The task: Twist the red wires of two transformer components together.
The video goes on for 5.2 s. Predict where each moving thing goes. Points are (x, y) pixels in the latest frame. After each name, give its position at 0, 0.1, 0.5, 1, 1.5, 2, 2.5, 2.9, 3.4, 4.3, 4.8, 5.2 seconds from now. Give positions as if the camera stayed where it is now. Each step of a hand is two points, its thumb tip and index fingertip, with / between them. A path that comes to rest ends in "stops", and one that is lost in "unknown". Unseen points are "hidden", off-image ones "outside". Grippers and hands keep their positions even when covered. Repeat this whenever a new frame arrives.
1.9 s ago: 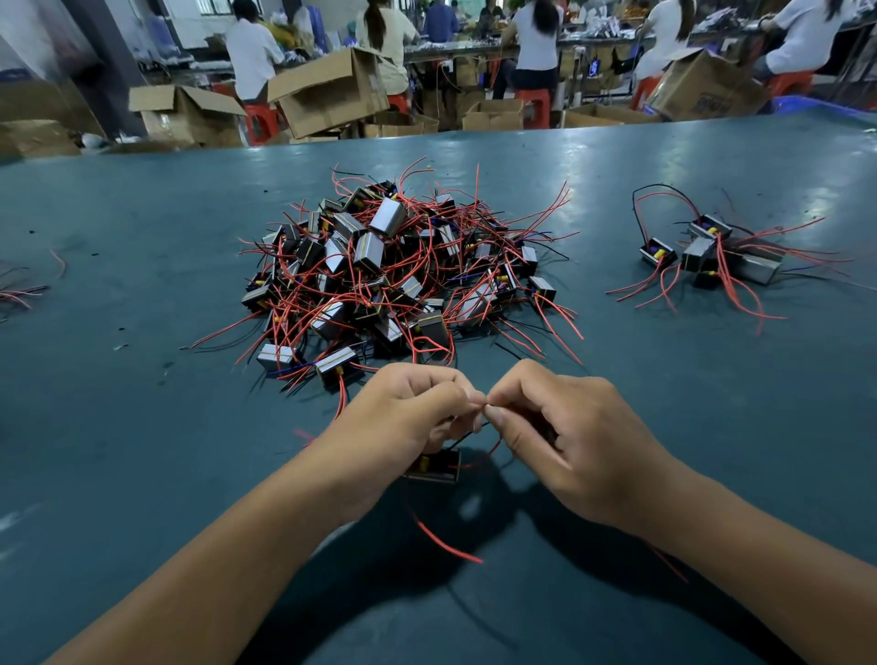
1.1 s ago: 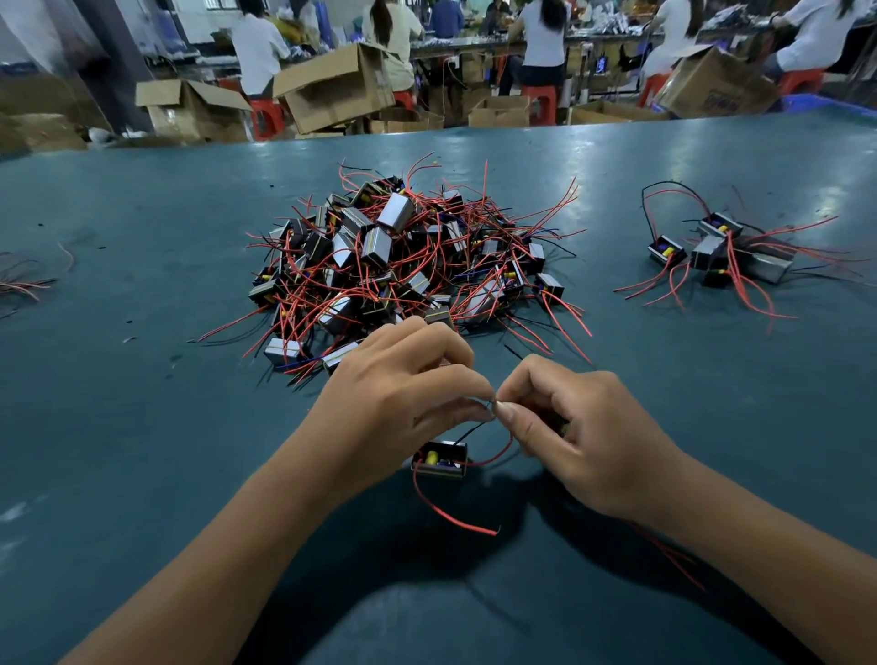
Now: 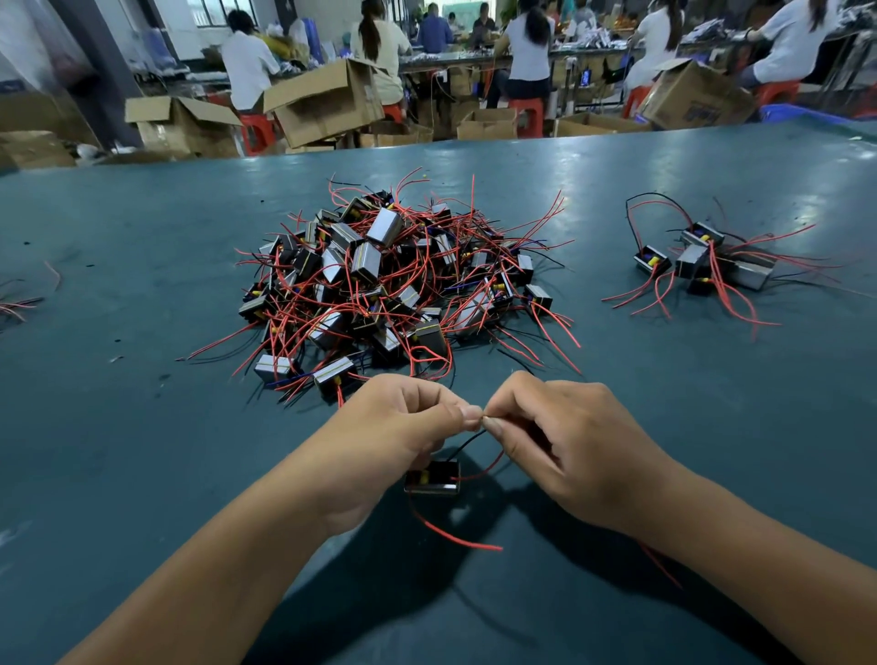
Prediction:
black and silver transformer with red wires: (433, 479) (434, 479) (446, 474) (437, 457) (435, 459) (447, 470) (449, 476) (434, 478) (425, 483) (433, 486) (431, 487) (427, 490)
black and silver transformer with red wires: hidden hidden (560, 420) (557, 443) (557, 464) (555, 463) hidden hidden hidden hidden hidden hidden
left hand: (479, 412)/(473, 436) (480, 411)/(478, 433) (478, 440)/(481, 436) (459, 406)/(459, 410) (478, 390)/(470, 404) (507, 443)/(499, 456) (483, 393)/(488, 405) (481, 401)/(481, 410) (466, 407)/(468, 420) (475, 412)/(475, 428) (483, 407)/(483, 389) (483, 402)/(475, 411)
right hand: (490, 416)/(501, 421) (492, 415)/(499, 420) (504, 417)/(513, 423) (527, 354)/(513, 357) (499, 392)/(499, 400) (510, 385)/(501, 385) (501, 388)/(481, 377) (500, 398)/(497, 398) (499, 398)/(495, 401) (489, 403)/(489, 412) (490, 402)/(490, 414) (485, 407)/(491, 421)

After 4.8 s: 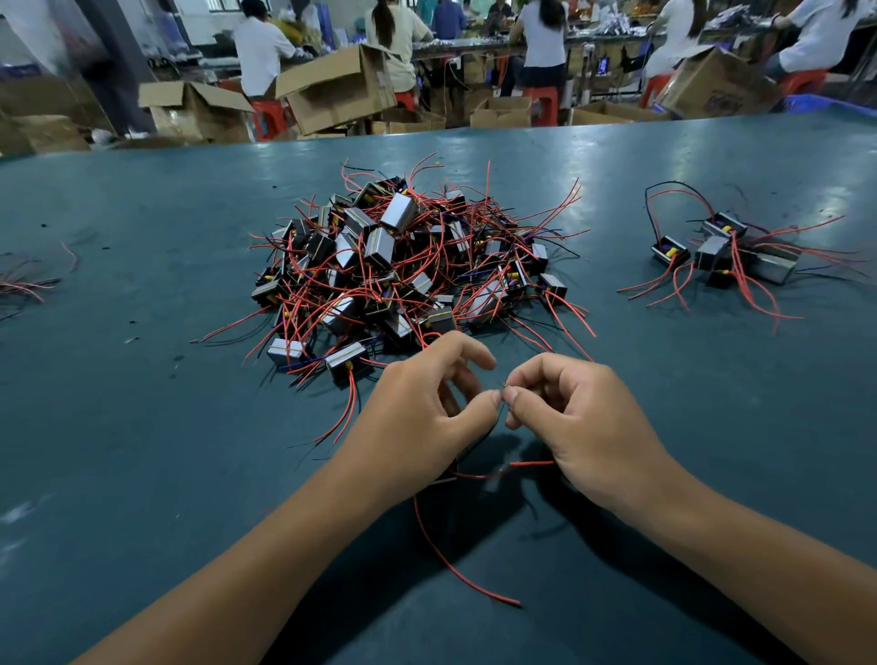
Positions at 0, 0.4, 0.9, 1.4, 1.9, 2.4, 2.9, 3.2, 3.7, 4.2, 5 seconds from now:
left hand: (496, 395)/(497, 376) (497, 389)/(489, 399) (481, 402)/(475, 426) (480, 408)/(494, 394) (490, 411)/(484, 404) (495, 402)/(483, 417) (474, 406)/(480, 422) (474, 396)/(493, 386) (497, 419)/(492, 376) (495, 413)/(497, 367) (490, 397)/(490, 393)
right hand: (503, 390)/(504, 402) (498, 395)/(504, 409) (492, 418)/(498, 430) (496, 416)/(497, 426) (493, 421)/(499, 431) (496, 413)/(501, 424) (504, 403)/(507, 414) (500, 410)/(503, 420) (498, 408)/(507, 422) (503, 408)/(505, 422) (502, 415)/(504, 424)

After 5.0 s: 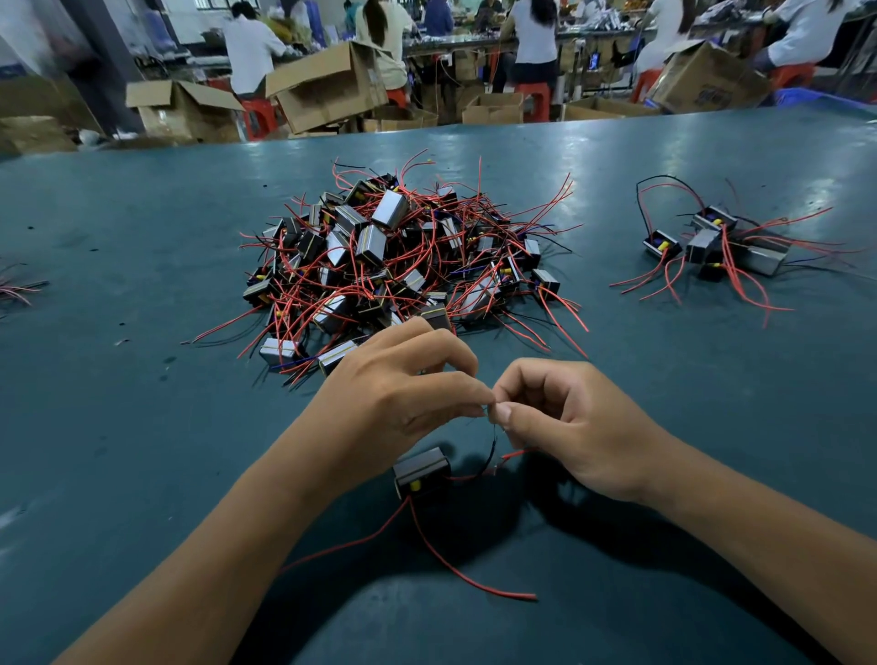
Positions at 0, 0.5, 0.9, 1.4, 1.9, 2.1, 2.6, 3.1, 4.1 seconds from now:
left hand: (482, 393)/(482, 388) (485, 398)/(479, 400) (482, 404)/(471, 424) (483, 401)/(489, 385) (488, 397)/(479, 398) (482, 410)/(474, 420) (479, 396)/(482, 422) (482, 392)/(476, 426) (478, 392)/(475, 413)

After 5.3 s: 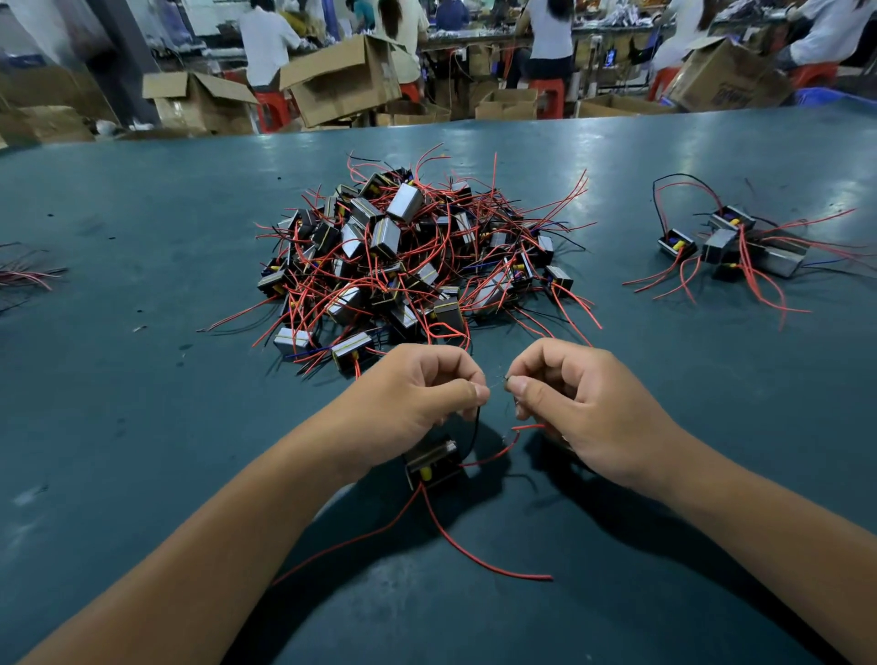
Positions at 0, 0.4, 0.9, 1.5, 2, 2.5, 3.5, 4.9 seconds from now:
black and silver transformer with red wires: (433, 463) (449, 443) (437, 428) (430, 393) (445, 407) (430, 412) (448, 404) (493, 375)
black and silver transformer with red wires: (559, 439) (565, 438) hidden hidden (572, 425) (585, 430) (582, 407) (540, 365)
left hand: (485, 391)/(482, 403) (485, 409)/(474, 411) (469, 423)/(467, 415) (469, 397)/(477, 381) (503, 410)/(496, 396) (464, 383)/(460, 374) (454, 393)/(466, 389) (497, 379)/(510, 349)
right hand: (508, 382)/(512, 391) (526, 360)/(538, 347) (520, 385)/(527, 396) (523, 369)/(516, 387) (522, 368)/(511, 389) (531, 357)/(518, 370) (559, 411)/(598, 409) (537, 369)/(541, 378)

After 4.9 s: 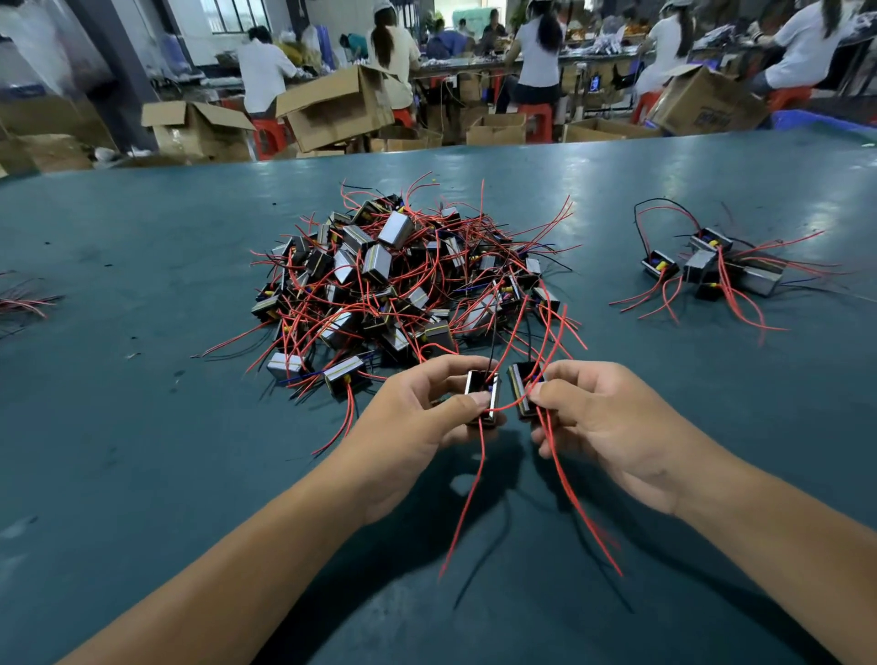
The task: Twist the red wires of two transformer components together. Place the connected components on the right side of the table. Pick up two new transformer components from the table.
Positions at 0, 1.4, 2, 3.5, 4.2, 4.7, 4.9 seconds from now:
black and silver transformer with red wires: (481, 398) (508, 411) (658, 264) (667, 246) stops
black and silver transformer with red wires: (526, 388) (529, 405) (681, 262) (693, 247) stops
black and silver transformer with red wires: (547, 300) (547, 300) (547, 300) (551, 278) (493, 369) (453, 370) (456, 372)
left hand: (485, 402)/(497, 372) (535, 458)/(508, 378) (505, 420)/(504, 395) (493, 417)/(490, 414) (491, 379)/(498, 378) (457, 360)/(467, 380) (464, 367)/(471, 383)
right hand: (524, 391)/(527, 401) (497, 420)/(524, 430) (634, 283)/(691, 268) (561, 281)/(573, 302) (509, 390)/(504, 392) (498, 401)/(493, 404) (497, 400)/(492, 406)

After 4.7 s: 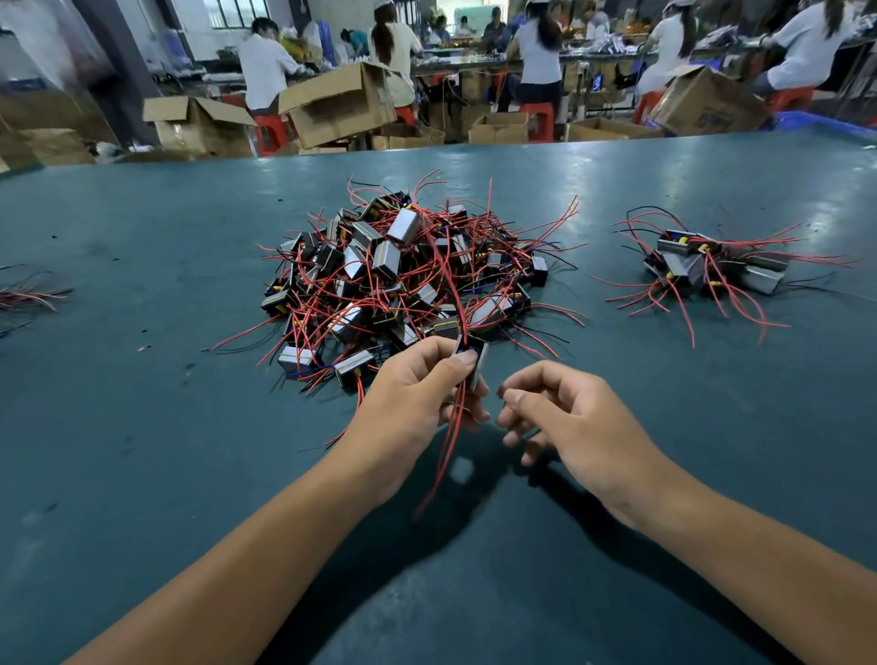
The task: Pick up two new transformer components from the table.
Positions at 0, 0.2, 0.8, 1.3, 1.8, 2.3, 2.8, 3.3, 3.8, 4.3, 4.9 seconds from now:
black and silver transformer with red wires: (469, 362) (472, 364) (507, 411) (502, 420) (499, 408) (508, 426) (491, 441) (425, 437) (425, 455) (437, 441) (417, 422)
left hand: (468, 355)/(477, 374) (475, 361)/(482, 377) (506, 410)/(502, 428) (508, 412)/(514, 419) (506, 414)/(508, 407) (504, 430)/(526, 425) (500, 412)/(508, 422) (452, 422)/(455, 422) (409, 452)/(422, 422) (480, 466)/(475, 447) (458, 438)/(456, 426)
right hand: (507, 395)/(503, 398) (506, 394)/(502, 399) (520, 385)/(512, 385) (521, 386)/(523, 398) (522, 389)/(539, 398) (521, 387)/(526, 393) (516, 395)/(535, 412) (513, 419)/(513, 424) (517, 409)/(516, 413) (542, 376)/(524, 374) (554, 253)/(567, 266)

